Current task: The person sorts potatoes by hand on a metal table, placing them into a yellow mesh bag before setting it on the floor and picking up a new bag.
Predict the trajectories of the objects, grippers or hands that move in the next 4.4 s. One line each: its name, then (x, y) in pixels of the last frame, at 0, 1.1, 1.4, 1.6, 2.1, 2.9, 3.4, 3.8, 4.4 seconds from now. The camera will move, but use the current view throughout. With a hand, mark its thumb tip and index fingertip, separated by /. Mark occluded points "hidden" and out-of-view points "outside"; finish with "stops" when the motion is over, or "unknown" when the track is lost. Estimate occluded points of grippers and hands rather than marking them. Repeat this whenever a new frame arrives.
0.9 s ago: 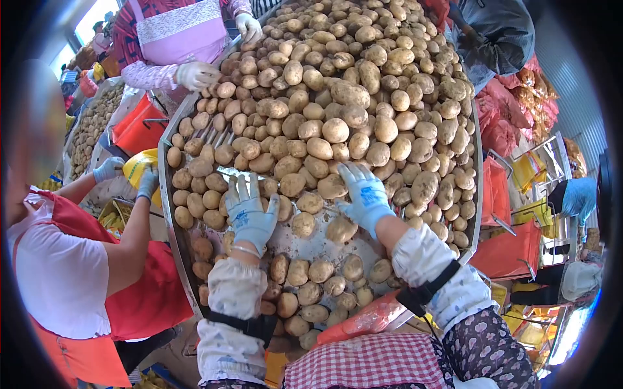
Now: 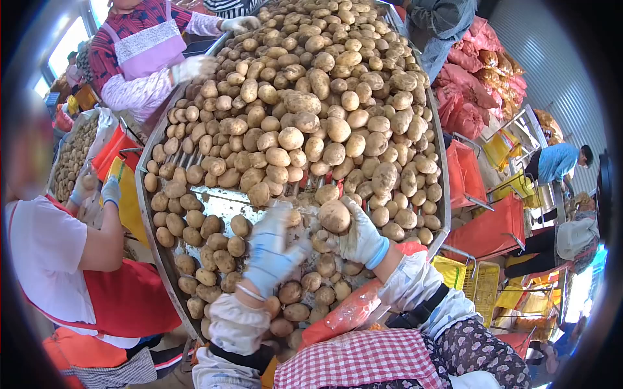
round pale potato: (334, 216) (421, 254) (460, 269) hidden hidden hidden hidden hidden hidden
left hand: (306, 245)/(283, 211) (312, 243)/(298, 226) (241, 281)/(219, 268) (249, 262)/(229, 250) (232, 314)/(215, 302) (316, 301)/(306, 277) (284, 293)/(264, 272) (271, 250)/(251, 241) (293, 294)/(275, 271)
right hand: (350, 196)/(320, 208) (432, 231)/(410, 234) (465, 247)/(459, 245) (455, 232)/(453, 223) (325, 283)/(312, 270) (440, 205)/(439, 194) (370, 257)/(364, 238) (367, 252)/(360, 242) (395, 228)/(367, 225)

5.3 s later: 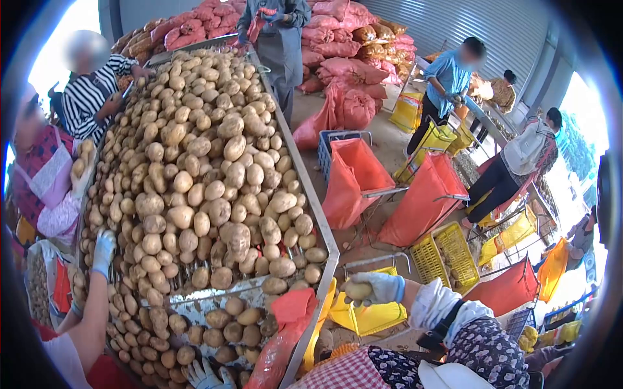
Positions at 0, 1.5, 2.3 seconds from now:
large oblong potato: (238, 241) (219, 289) (215, 352)
left hand: (222, 369)/(202, 358) (214, 354)/(182, 341) (214, 361)/(214, 343)
right hand: (351, 274)/(342, 288) (212, 290)/(209, 276) (209, 327)/(210, 326)

